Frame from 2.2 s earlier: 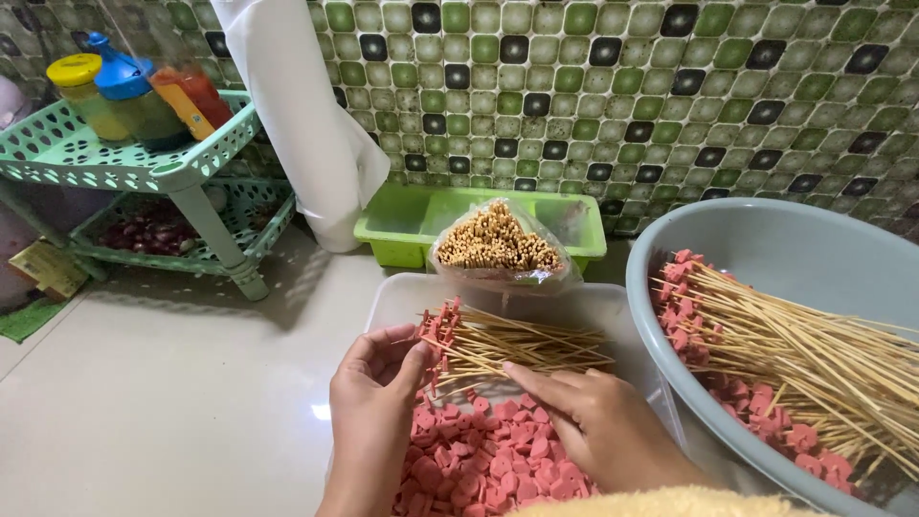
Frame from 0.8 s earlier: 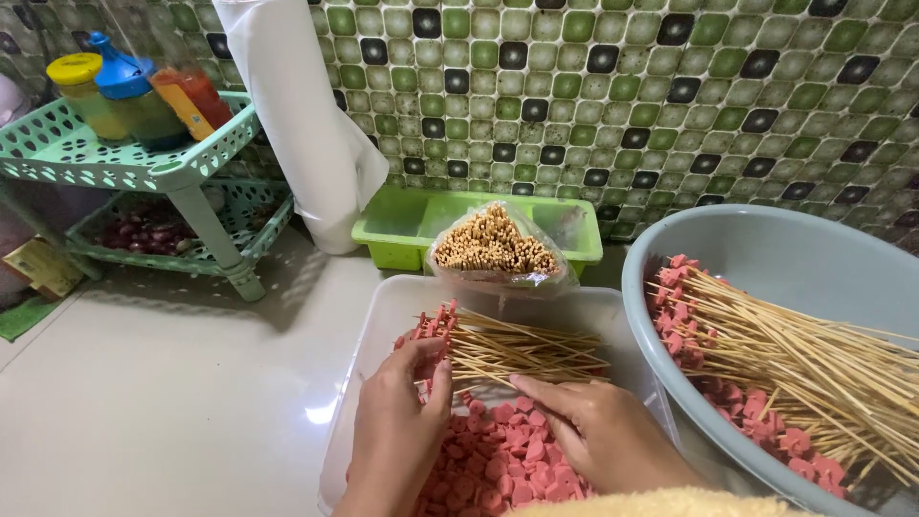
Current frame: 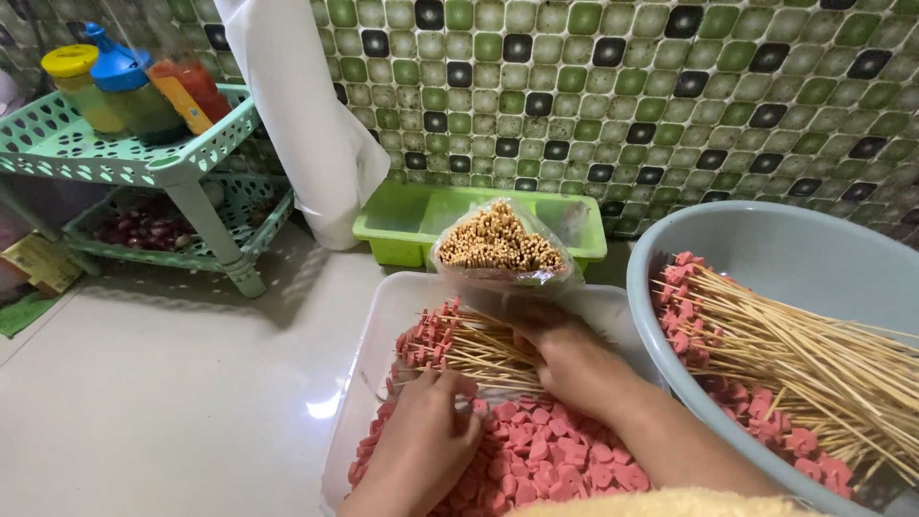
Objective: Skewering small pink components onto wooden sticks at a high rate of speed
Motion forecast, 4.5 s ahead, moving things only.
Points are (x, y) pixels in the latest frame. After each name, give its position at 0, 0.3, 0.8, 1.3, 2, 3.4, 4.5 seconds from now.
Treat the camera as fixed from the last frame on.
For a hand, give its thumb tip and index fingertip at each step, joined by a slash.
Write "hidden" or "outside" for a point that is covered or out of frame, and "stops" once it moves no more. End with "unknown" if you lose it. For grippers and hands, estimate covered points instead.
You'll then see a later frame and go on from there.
bunch of skewers with pink slices: (495, 345) (497, 344) (498, 344) (496, 344) (494, 321) (820, 325) (815, 336)
left hand: (477, 414)/(467, 397) (488, 431)/(479, 408) (481, 424)/(471, 406) (481, 422)/(470, 404) (446, 364)/(441, 361) (783, 237)/(766, 289) (507, 257)/(558, 313)
right hand: (548, 357)/(510, 329) (553, 369)/(523, 329) (534, 359)/(526, 310) (525, 345)/(520, 327) (528, 324)/(516, 301) (869, 362)/(826, 329) (677, 381)/(642, 344)

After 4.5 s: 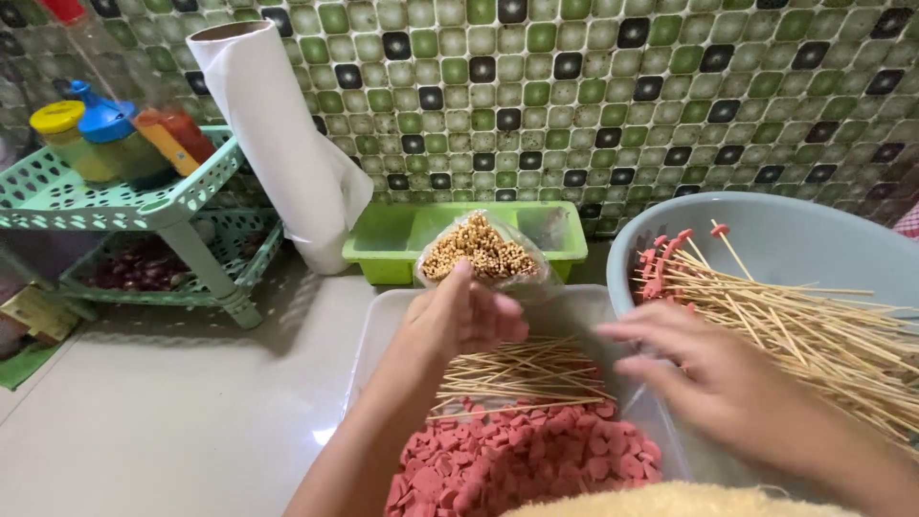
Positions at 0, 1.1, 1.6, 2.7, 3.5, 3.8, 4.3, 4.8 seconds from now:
bunch of skewers with pink slices: (514, 366) (464, 358) (483, 289) (816, 273) (697, 202) (711, 208) (839, 202) (770, 291)
left hand: (462, 265)/(516, 312) (374, 294)/(388, 315) (379, 234)/(432, 256) (721, 196)/(723, 232) (609, 107)/(595, 126) (637, 102)/(632, 126) (522, 76)/(591, 93) (699, 195)/(680, 176)
right hand: (634, 365)/(602, 335) (498, 359)/(497, 347) (553, 310)/(538, 308) (847, 308)/(845, 307) (681, 238)/(687, 258) (694, 257)/(705, 275) (849, 244)/(853, 272) (832, 313)/(805, 306)

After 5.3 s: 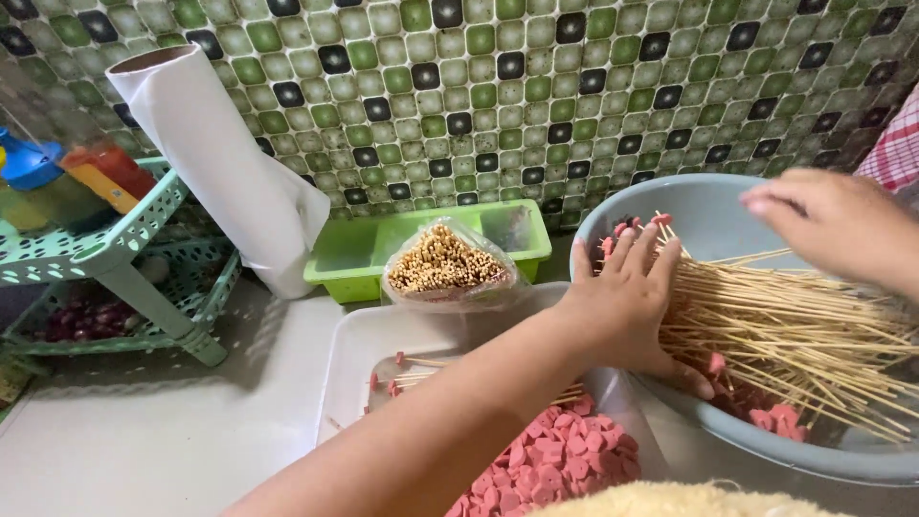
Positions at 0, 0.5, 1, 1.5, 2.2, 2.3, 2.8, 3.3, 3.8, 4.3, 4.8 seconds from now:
bunch of skewers with pink slices: (419, 376) (419, 376) (419, 376) (419, 376) (419, 376) (419, 376) (419, 376) (459, 399) (452, 399) (452, 412) (450, 412)
large pile of skewers with pink slices: (761, 330) (765, 327) (782, 348) (758, 328) (753, 326) (752, 326) (717, 337) stops
left hand: (703, 394)/(670, 238) (657, 307)/(634, 242) (644, 302)/(668, 222) (658, 317)/(653, 256) (675, 348)/(653, 248) (689, 355)/(656, 249) (589, 311)/(593, 292) (391, 372)/(397, 343) (374, 400)/(377, 350) (289, 347)/(317, 317) (247, 349)/(267, 316)
right hand: (760, 212)/(752, 207) (664, 260)/(661, 246) (710, 361)/(711, 286) (770, 385)/(718, 266) (780, 383)/(743, 276) (786, 383)/(741, 275) (690, 307)/(666, 239) (494, 394)/(485, 350) (485, 429)/(473, 358) (488, 435)/(481, 405) (499, 411)/(489, 406)

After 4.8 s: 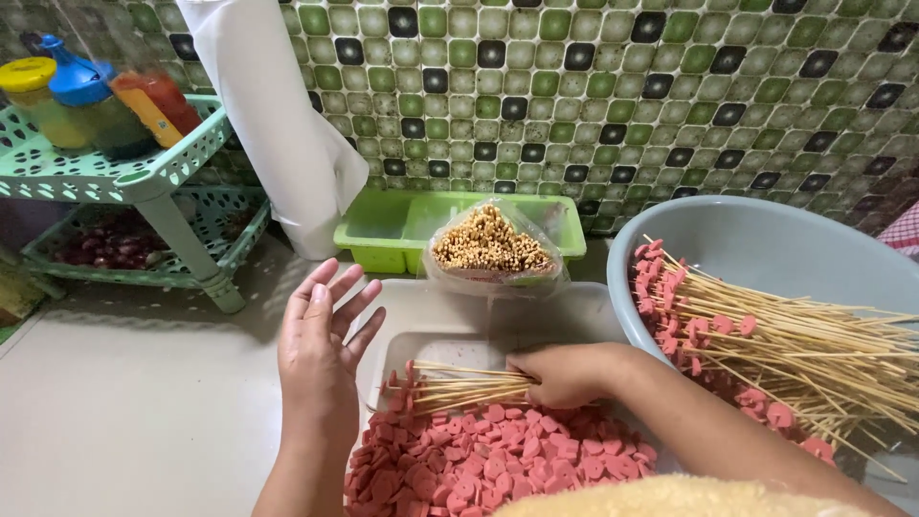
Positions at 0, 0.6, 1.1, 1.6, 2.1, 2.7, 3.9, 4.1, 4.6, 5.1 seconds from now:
bunch of skewers with pink slices: (485, 386) (487, 316) (491, 332) (678, 225) (783, 246) (766, 282) hidden hidden hidden hidden
pair of skewers with pink slices: hidden (493, 393) (493, 393) (493, 393) (493, 393) (493, 393) (464, 395) (466, 376) (466, 364) (628, 220)
left hand: (319, 291)/(335, 263) (353, 251)/(403, 242) (370, 262)/(428, 258) (320, 254)/(387, 238) (679, 252)/(672, 247) (684, 273)/(681, 268) (204, 297)/(321, 274) (266, 294)/(345, 281) (403, 286)/(461, 295) (443, 306)/(491, 318)
right hand: (539, 390)/(525, 386) (546, 339)/(554, 351) (541, 349)/(553, 353) (723, 265)/(694, 262) (822, 260)/(825, 271) (782, 274)/(781, 257) (492, 400)/(495, 399) (497, 379)/(500, 390) (490, 366)/(492, 379) (673, 246)/(643, 233)

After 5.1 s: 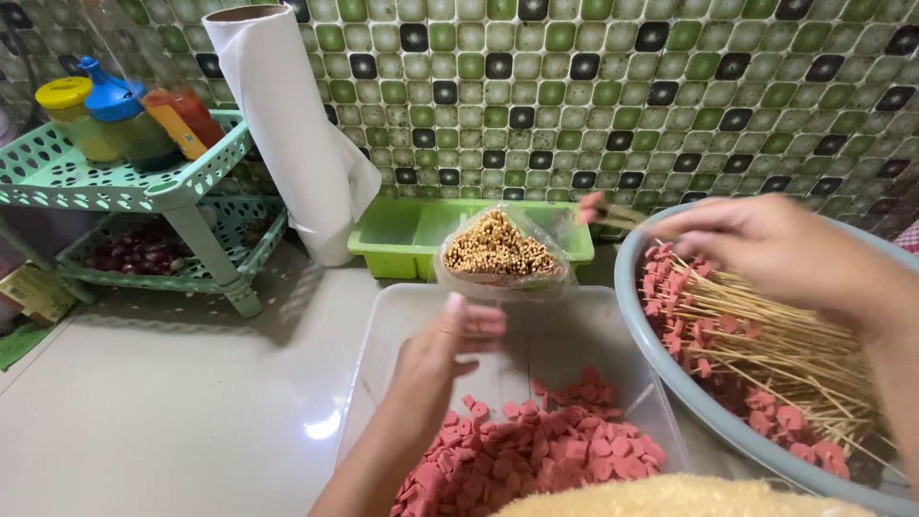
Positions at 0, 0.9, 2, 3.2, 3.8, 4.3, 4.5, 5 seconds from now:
single wooden skewer: hidden hidden hidden hidden hidden hidden (540, 224) (645, 303)
left hand: (457, 308)/(504, 320) (528, 475)/(511, 402) (500, 415)/(490, 405) (487, 397)/(478, 369) (486, 397)/(472, 370) (490, 397)/(475, 369) (489, 397)/(471, 378) (486, 336)/(489, 334)
right hand: (684, 249)/(655, 236) (641, 323)/(611, 303) (526, 395)/(519, 382) (514, 306)/(502, 283) (516, 265)/(513, 262) (516, 254)/(509, 245) (575, 201)/(576, 195) (760, 221)/(760, 219)

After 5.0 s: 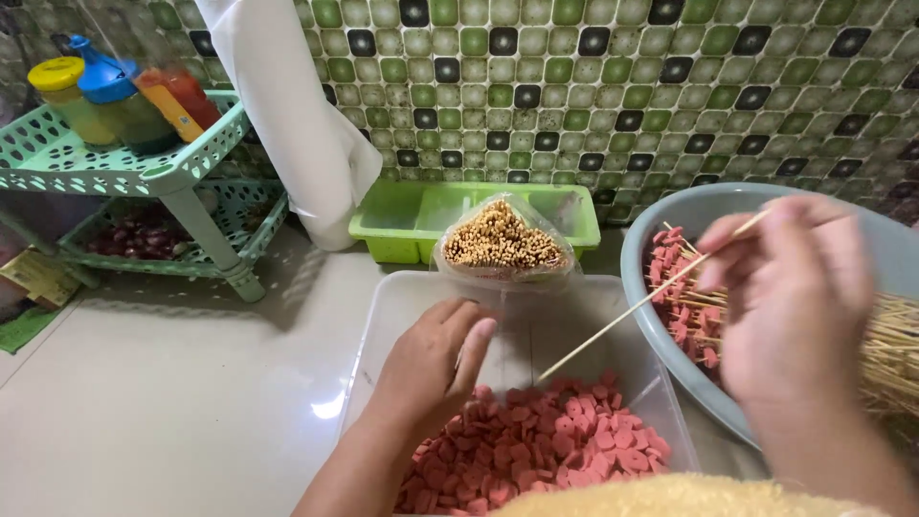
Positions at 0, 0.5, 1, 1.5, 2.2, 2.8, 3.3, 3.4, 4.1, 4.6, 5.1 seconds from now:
single wooden skewer: (653, 294) (610, 313) (615, 325) (566, 373) (541, 362) (504, 358) (507, 347) stops
left hand: (486, 327)/(490, 324) (517, 379)/(510, 378) (505, 373)/(503, 368) (489, 364)/(486, 345) (478, 423)/(485, 419) (442, 333)/(438, 312) (450, 329)/(449, 316) (449, 329)/(451, 316) (451, 334)/(447, 317) (451, 326)/(447, 313) (454, 335)/(449, 316)
right hand: (782, 209)/(782, 206) (697, 258)/(689, 250) (657, 317)/(647, 303) (598, 385)/(569, 387) (577, 387)/(551, 363) (563, 398)/(521, 358) (575, 395)/(529, 347) (574, 396)/(529, 349) (569, 400)/(526, 356) (573, 395)/(528, 348) (574, 393)/(534, 352)

